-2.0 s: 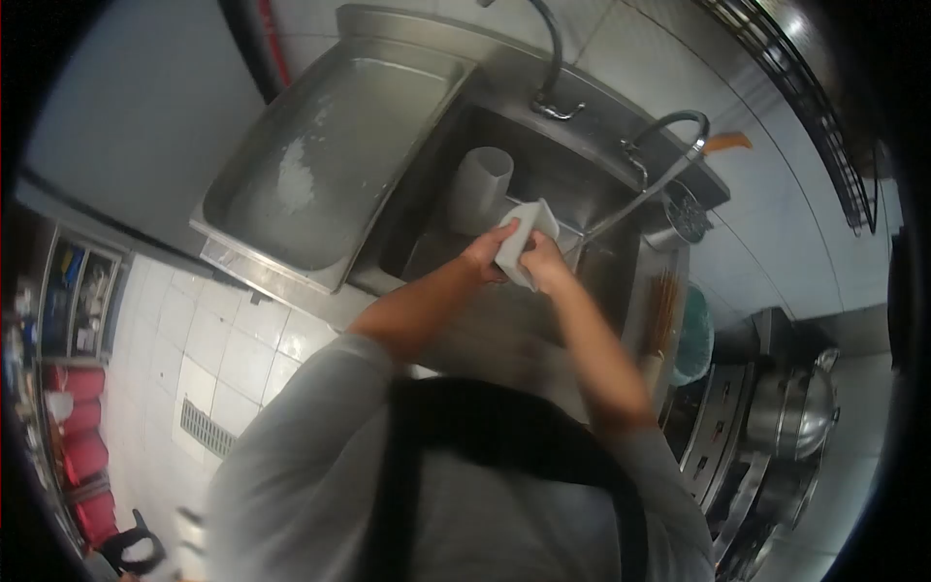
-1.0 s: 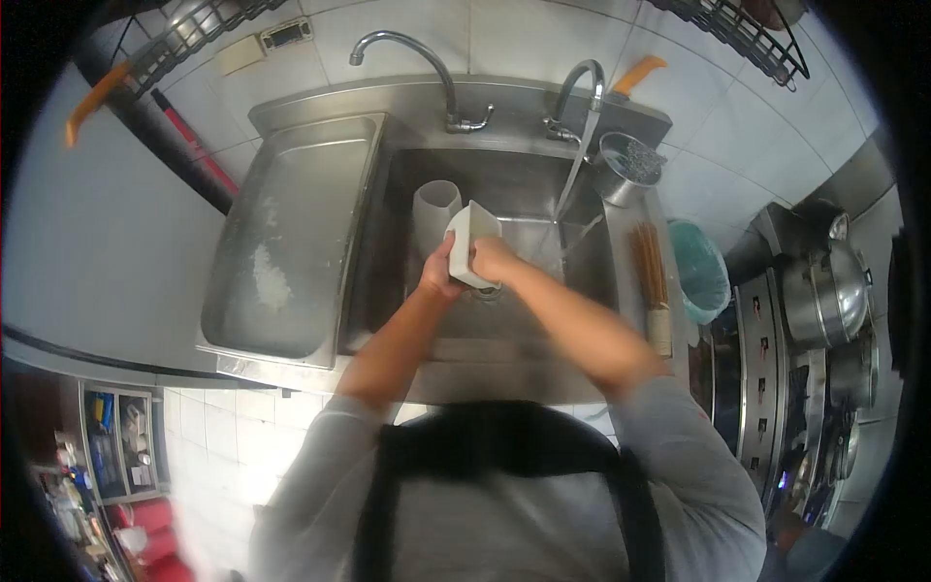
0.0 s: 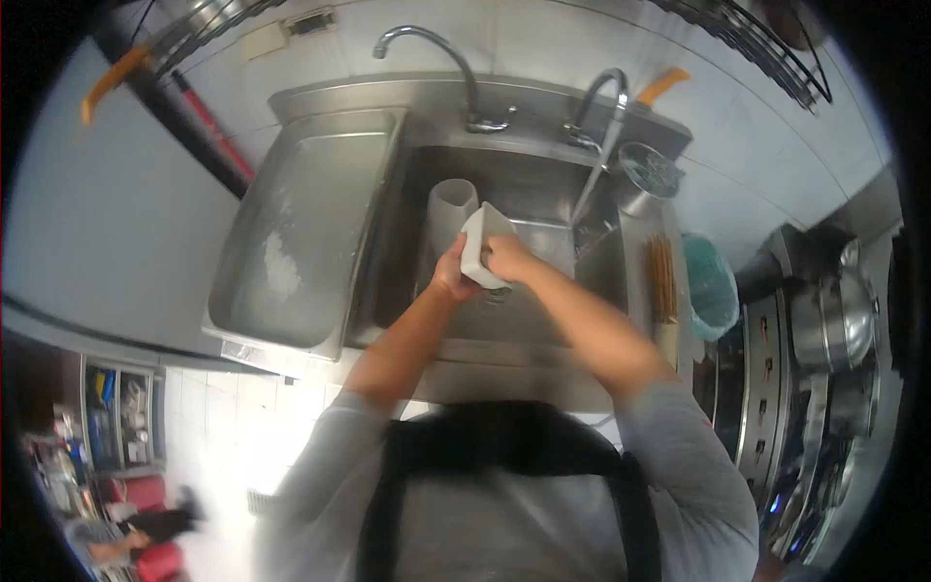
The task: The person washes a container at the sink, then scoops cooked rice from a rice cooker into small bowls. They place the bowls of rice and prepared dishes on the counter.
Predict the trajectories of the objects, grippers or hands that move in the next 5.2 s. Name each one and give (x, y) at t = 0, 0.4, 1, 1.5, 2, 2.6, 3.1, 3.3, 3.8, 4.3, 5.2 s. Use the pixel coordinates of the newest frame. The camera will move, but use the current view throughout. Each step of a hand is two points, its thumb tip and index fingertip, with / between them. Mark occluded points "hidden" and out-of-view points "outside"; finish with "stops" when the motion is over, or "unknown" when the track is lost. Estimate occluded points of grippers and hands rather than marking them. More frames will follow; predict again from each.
white rectangular plastic container: (486, 244) (494, 248) (503, 259) (524, 247) (550, 276) (577, 198) (598, 215) (569, 188) (576, 213) (564, 223) (593, 233)
pale blue dish scrubbing cloth: hidden (538, 265) (528, 239) hidden hidden (642, 173) stops
left hand: (462, 234)/(487, 236) (453, 211)/(487, 222) (510, 268)/(517, 248) (515, 308)/(530, 296) (541, 303)/(557, 291) (571, 187)/(565, 186) (610, 183)/(610, 176) (558, 177)/(556, 171) (553, 199)/(577, 204) (550, 207)/(573, 213) (579, 218)/(582, 200)
right hand: (482, 257)/(483, 251) (502, 257)/(493, 236) (501, 234)/(513, 232) (540, 209)/(506, 219) (577, 260)/(559, 260) (574, 164)/(570, 159) (615, 165)/(602, 177) (594, 173)/(589, 186) (556, 219)/(558, 213) (558, 197)/(553, 200) (554, 166)/(556, 183)

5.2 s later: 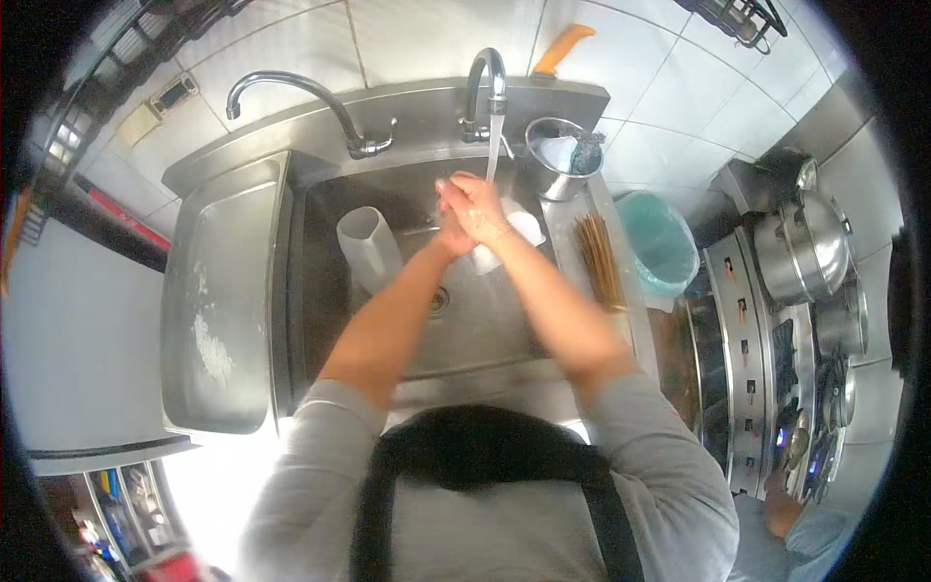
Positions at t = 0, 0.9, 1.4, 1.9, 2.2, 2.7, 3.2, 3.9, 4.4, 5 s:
white rectangular plastic container: (509, 237) (478, 222) (472, 227) (479, 219) (460, 231) (508, 226) (474, 253) (437, 253) (377, 240) (459, 376)
left hand: (489, 226)/(490, 203) (443, 221)/(477, 221) (443, 226)/(476, 228) (446, 219)/(478, 221) (428, 227)/(460, 224) (485, 230)/(488, 218) (446, 252)/(472, 251) (438, 266)/(436, 211) (373, 258)/(370, 165) (455, 423)/(431, 311)
right hand: (440, 183)/(450, 198) (460, 229)/(449, 225) (458, 214)/(460, 201) (461, 221)/(465, 214) (479, 208)/(467, 210) (451, 177)/(449, 198) (503, 166)/(491, 158) (525, 143)/(523, 144) (524, 97)/(515, 103) (493, 384)/(437, 266)

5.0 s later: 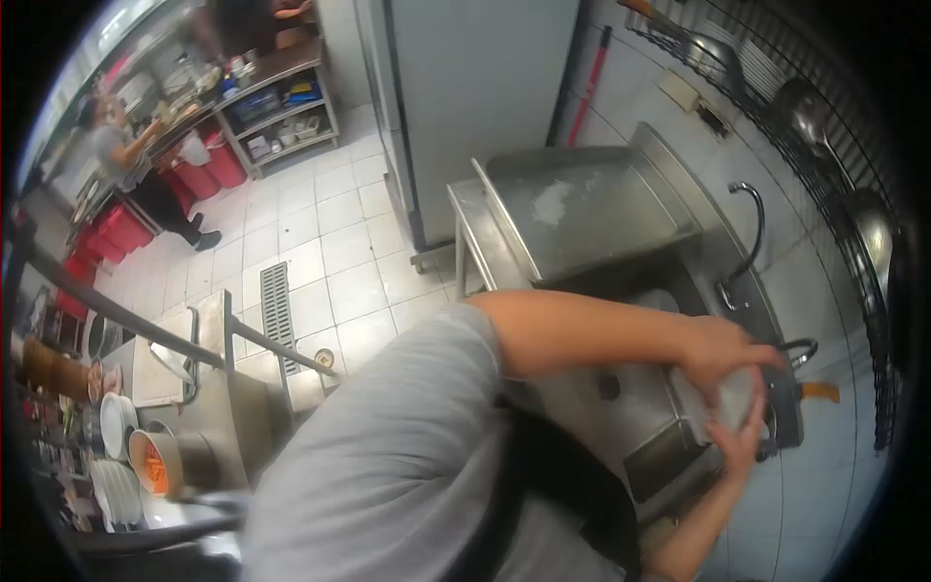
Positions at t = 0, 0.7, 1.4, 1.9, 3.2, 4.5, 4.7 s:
white rectangular plastic container: (720, 399) (552, 101) (311, 129) hidden hidden hidden hidden
left hand: (702, 408)/(776, 362) (314, 241)/(318, 225) (264, 243)/(262, 242) (225, 249)/(227, 257) (179, 181)/(179, 188) (132, 200)/(127, 206) (137, 203)/(135, 203)
right hand: (709, 424)/(757, 364) (553, 132)/(613, 65) (315, 141)/(316, 116) (259, 118)/(261, 105) (206, 113)/(209, 109) (148, 125)/(146, 124) (152, 123)/(152, 119)

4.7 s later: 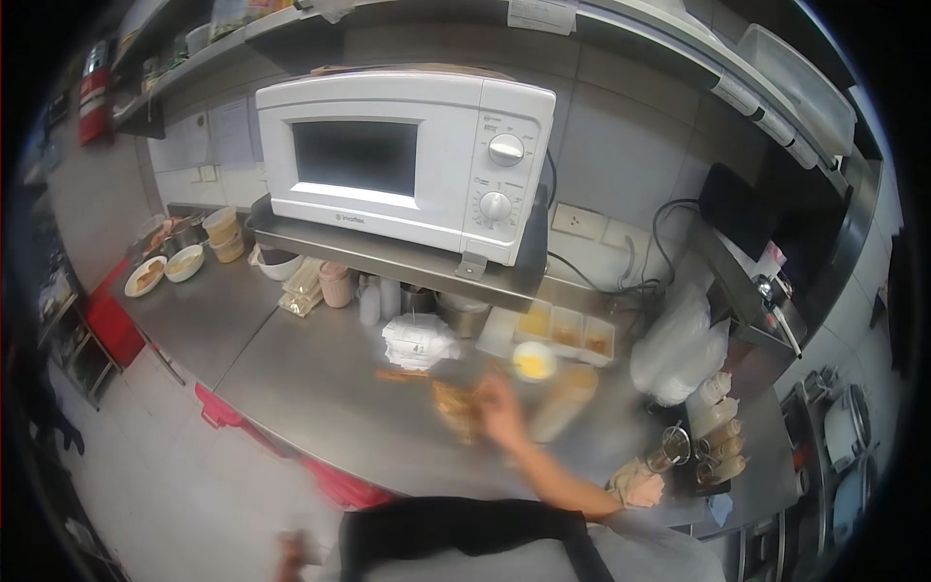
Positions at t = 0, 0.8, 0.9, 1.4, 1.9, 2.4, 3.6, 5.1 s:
white rectangular plastic container: hidden (296, 501) (268, 487) (286, 378) (466, 331) (470, 343) (592, 494) (802, 558)
white rectangular plastic container: (500, 332) (494, 330) (493, 333) (486, 335) (490, 345) hidden (662, 519) hidden
left hand: (309, 543)/(299, 528) (294, 503)/(268, 501) (265, 488)/(236, 487) (292, 408)/(253, 375) (481, 357)/(474, 315) (476, 367)/(459, 321) (580, 503)/(580, 481) (795, 559)/(807, 542)
right hand: (484, 403)/(487, 378) (468, 358)/(487, 333) (461, 369)/(481, 344) (452, 362)/(479, 333) (451, 436)/(459, 407) (489, 356)/(484, 357) (672, 524)/(670, 524) unknown

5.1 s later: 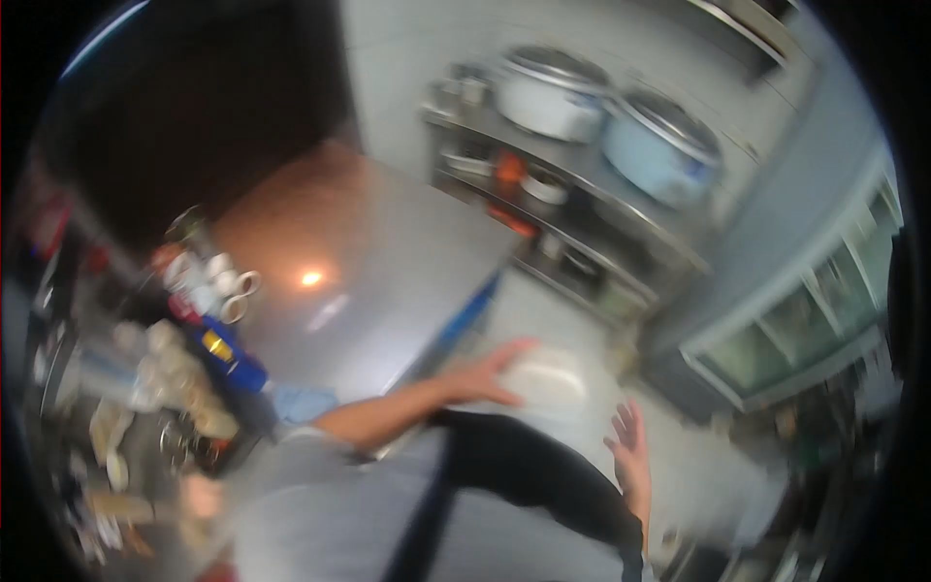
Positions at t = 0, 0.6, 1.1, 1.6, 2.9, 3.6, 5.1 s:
white rectangular plastic container: (548, 383) (541, 187) (506, 159) (492, 101) hidden hidden hidden
squeeze bottle of tan sauce: (119, 506) (119, 506) (119, 506) (119, 506) (119, 506) (119, 506) (103, 457)
left hand: (519, 405)/(535, 343) (406, 224)/(431, 208) (396, 289)/(404, 289) (440, 363)/(428, 374) (556, 488)/(546, 490) outside unknown
right hand: (602, 447)/(630, 403) (553, 229)/(546, 197) (519, 169)/(521, 171) (482, 115)/(502, 100) (464, 391)/(467, 377) (378, 508)/(379, 493) (109, 475)/(102, 448)

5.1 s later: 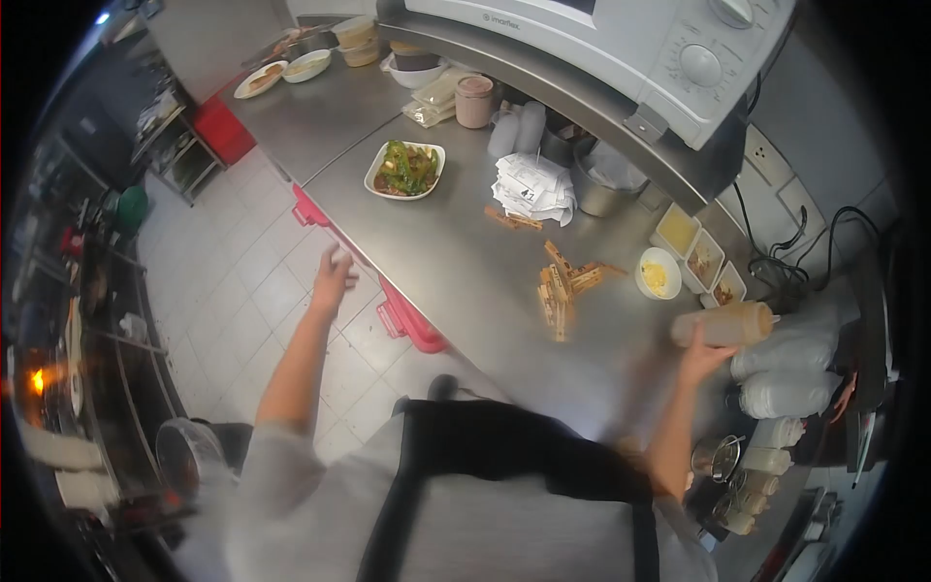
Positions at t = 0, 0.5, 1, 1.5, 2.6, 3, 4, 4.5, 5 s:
white dish of stir-fried greens: (404, 170) (407, 172) (502, 299) (642, 568) (730, 546) stops
beige rag: (649, 464) (649, 464) (678, 422) (658, 396) stops
peach-colored cloth: (674, 479) (674, 479) (679, 454) (686, 429) stops
small stack of white saucers: (783, 418) (783, 418) (783, 418) (783, 418) (783, 418) (783, 418) (791, 428) (783, 502) (781, 510)
left hand: (352, 259)/(339, 247) (370, 185)/(377, 185) (445, 288)/(455, 281) (630, 544)/(636, 540) (731, 546)/(732, 538) (783, 491)/(784, 489) (799, 431)/(798, 421) (773, 518)/(776, 514) (787, 505)/(790, 500)
right hand: (696, 320)/(733, 328) (654, 386)/(698, 390) (683, 428)/(698, 427) outside outside outside outside outside outside

